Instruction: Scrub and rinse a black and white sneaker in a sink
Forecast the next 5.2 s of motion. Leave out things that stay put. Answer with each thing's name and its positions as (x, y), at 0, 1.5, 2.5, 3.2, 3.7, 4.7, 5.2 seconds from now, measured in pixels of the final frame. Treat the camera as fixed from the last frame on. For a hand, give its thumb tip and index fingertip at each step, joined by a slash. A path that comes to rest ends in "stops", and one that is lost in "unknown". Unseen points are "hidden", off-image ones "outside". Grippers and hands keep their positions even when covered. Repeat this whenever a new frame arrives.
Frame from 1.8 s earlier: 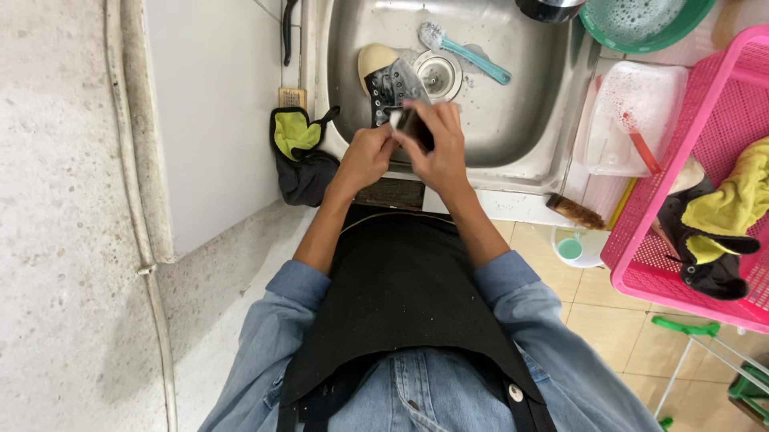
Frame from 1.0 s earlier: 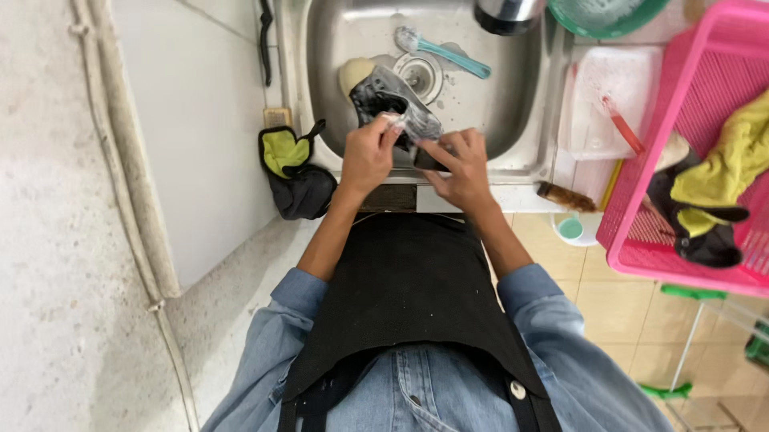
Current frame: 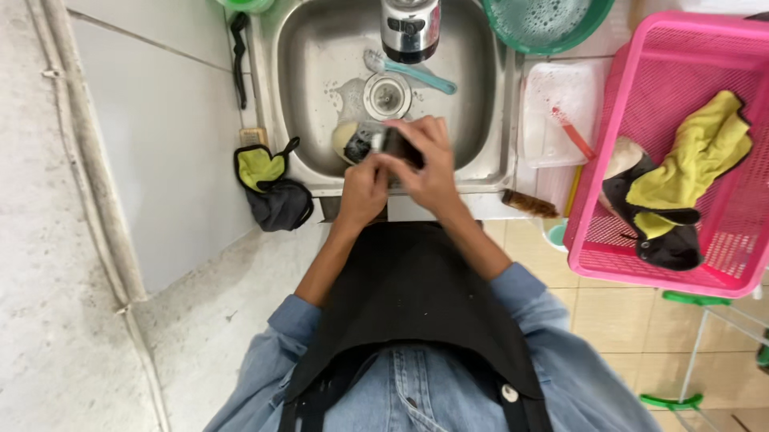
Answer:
black high-top sneaker with cream toe: (363, 143) (442, 145) (437, 153) (434, 151) (427, 148) (422, 153) (420, 159)
dark scrub brush with white bristles: (400, 145) (490, 136) (538, 148) (483, 133) (450, 152) (447, 154) (445, 105)
left hand: (385, 160)/(394, 164) (440, 153)/(440, 170) (428, 127)/(445, 135) (427, 128)/(450, 134) (415, 135)/(432, 139) (413, 137)/(407, 132) (405, 147)/(426, 146)
right hand: (377, 156)/(389, 121) (473, 137)/(498, 116) (522, 141)/(538, 132) (466, 124)/(490, 110) (437, 149)/(448, 141) (431, 156)/(444, 141) (425, 103)/(446, 82)

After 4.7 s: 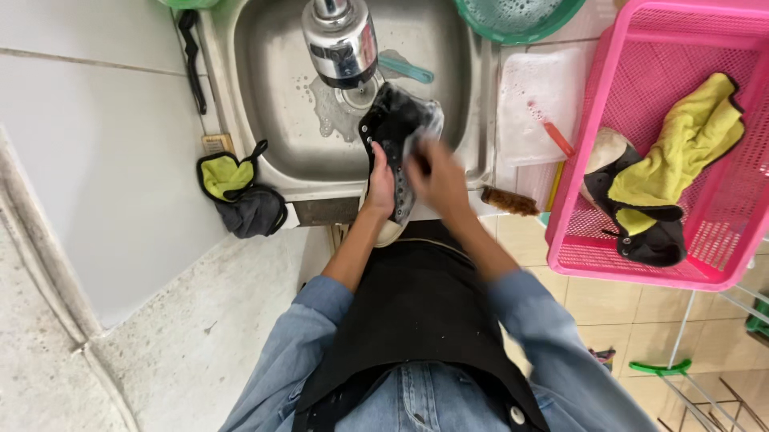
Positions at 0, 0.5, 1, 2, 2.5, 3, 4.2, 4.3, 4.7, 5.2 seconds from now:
black high-top sneaker with cream toe: (396, 154) (396, 158) (400, 147) (397, 174) (412, 150) (415, 159) (402, 164) (404, 169) (411, 181) (403, 188)
dark scrub brush with white bristles: (419, 158) (412, 109) (420, 199) (440, 145) (396, 181) (403, 153) (412, 199) (397, 230) (401, 221) (444, 203)
left hand: (384, 139)/(381, 130) (379, 147)/(403, 144) (360, 134)/(397, 123) (378, 147)/(404, 143) (384, 149)/(409, 148) (391, 141)/(421, 142) (392, 156)/(410, 150) (401, 171)/(412, 165) (404, 182)/(414, 176) (396, 178)/(404, 171)
right hand: (402, 161)/(416, 145) (391, 107)/(412, 84) (403, 191)/(421, 182) (423, 136)/(446, 128) (391, 200)/(398, 169) (387, 150)/(400, 131) (403, 203)/(395, 202) (391, 242)/(372, 245) (397, 237)/(385, 226) (433, 212)/(424, 197)

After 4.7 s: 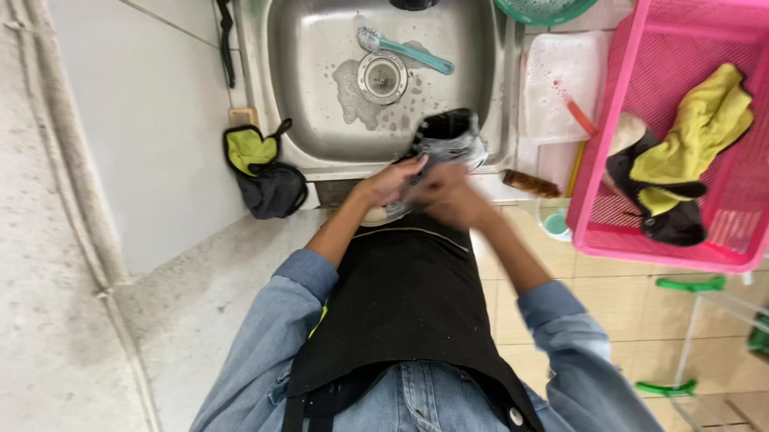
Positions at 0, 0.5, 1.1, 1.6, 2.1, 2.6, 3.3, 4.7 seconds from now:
black high-top sneaker with cream toe: (433, 158) (424, 167) (435, 166) (424, 180) (424, 175) (430, 174) (419, 173) (444, 167)
dark scrub brush with white bristles: (427, 192) (469, 173) (396, 219) (437, 204) (468, 193) (461, 191) (455, 171) (510, 168)
left hand: (427, 157)/(435, 156) (418, 154)/(424, 152) (421, 152)/(429, 157) (424, 157)/(426, 157) (434, 178)/(438, 169) (435, 140)/(459, 159) (434, 145)/(451, 158) (457, 179)/(475, 151)
right hand: (422, 208)/(410, 196) (458, 184)/(451, 166) (391, 241)/(370, 228) (417, 206)/(424, 205) (460, 198)/(466, 185) (445, 185)/(453, 177) (433, 156)/(457, 151) (490, 156)/(523, 138)

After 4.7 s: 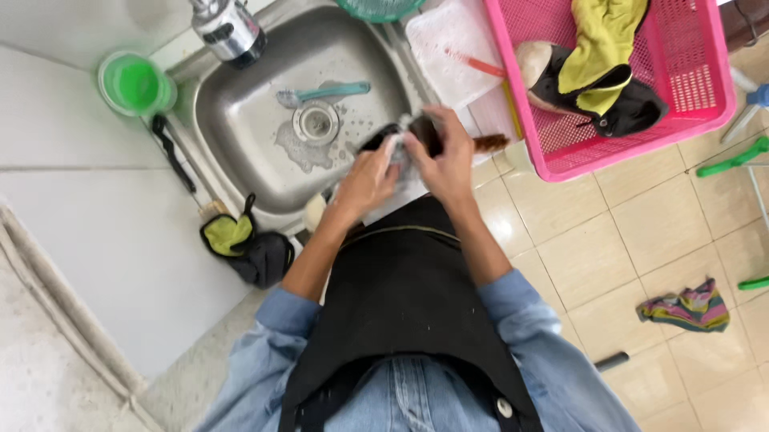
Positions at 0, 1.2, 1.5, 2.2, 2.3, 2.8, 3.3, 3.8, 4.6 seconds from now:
black high-top sneaker with cream toe: (382, 162) (365, 144) (355, 156) (335, 192) (331, 196) (316, 144) (336, 142) (334, 145) (323, 132)
dark scrub brush with white bristles: (425, 134) (408, 133) (427, 146) (355, 125) (350, 128) (392, 118) (359, 109) (360, 116) (345, 149)
left hand: (399, 167)/(401, 136) (361, 160)/(357, 165) (347, 144)/(337, 156) (337, 263)/(316, 221) (345, 252)/(305, 226) (294, 175)/(294, 184) (339, 162)/(332, 165) (333, 146)/(329, 154) (307, 138)/(309, 144)
right hand: (403, 133)/(422, 105) (389, 137)/(403, 109) (421, 128)/(419, 119) (326, 140)/(342, 121) (326, 144)/(335, 124) (365, 124)/(383, 111) (352, 126)/(358, 112) (356, 127)/(364, 118) (335, 145)/(327, 145)

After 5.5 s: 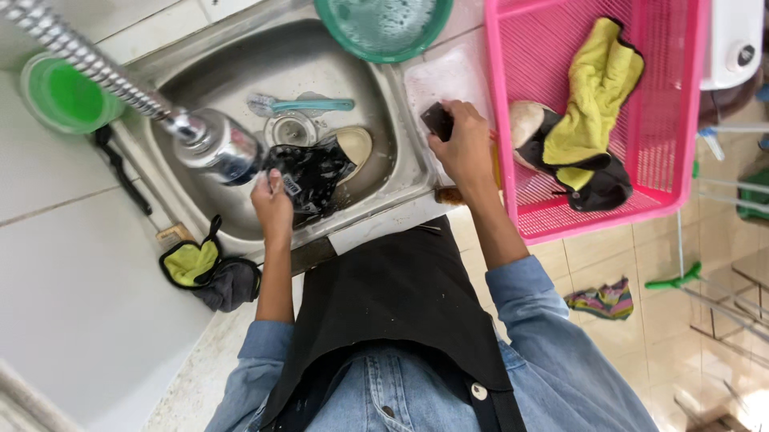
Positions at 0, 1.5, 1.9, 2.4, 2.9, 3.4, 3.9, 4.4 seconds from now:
black high-top sneaker with cream toe: (315, 172) (259, 193) (260, 191) (265, 182) (262, 184) (264, 183) (262, 185) (271, 179)
dark scrub brush with white bristles: (437, 121) (284, 162) (260, 179) (303, 153) (244, 170) (256, 179) (295, 163) hidden
left hand: (276, 168)/(270, 169) (230, 192)/(243, 206) (224, 190)/(239, 201) (242, 175)/(240, 175) (232, 180)/(231, 175) (228, 184)/(237, 191) (229, 187)/(233, 188) (224, 176)/(229, 179)
right hand: (434, 138)/(443, 106) (278, 173)/(264, 157) (248, 184)/(243, 166) (280, 152)/(322, 134) (242, 181)/(234, 153) (250, 182)/(238, 158) (300, 175)/(281, 155) (282, 136)/(302, 120)

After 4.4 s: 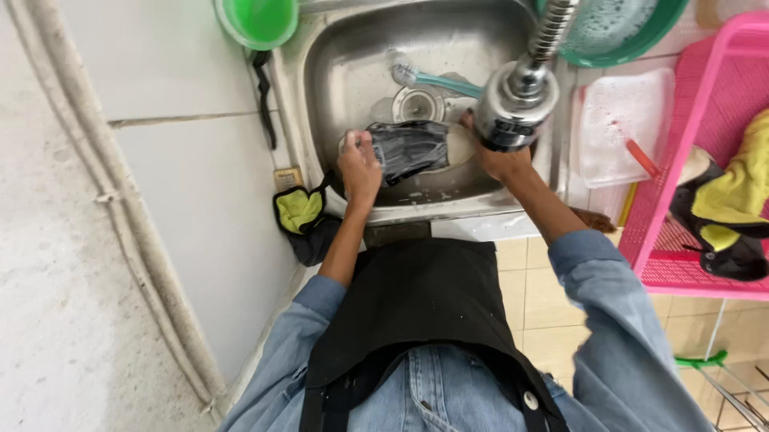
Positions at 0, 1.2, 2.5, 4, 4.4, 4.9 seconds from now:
black high-top sneaker with cream toe: (408, 149) (407, 151) (415, 149) (403, 124) stops
dark scrub brush with white bristles: hidden (472, 150) (398, 142) (353, 133) (379, 123) (389, 126)
left hand: (367, 132)/(365, 136) (369, 134)/(364, 138) (385, 126)/(371, 115) (334, 113)/(356, 99) (340, 123)/(362, 107) (384, 135)/(375, 131)
right hand: (451, 109)/(467, 98) (462, 165)/(463, 160) (385, 140)/(396, 130) (345, 139)/(349, 123) (371, 108)/(382, 103) (396, 107)/(390, 111)

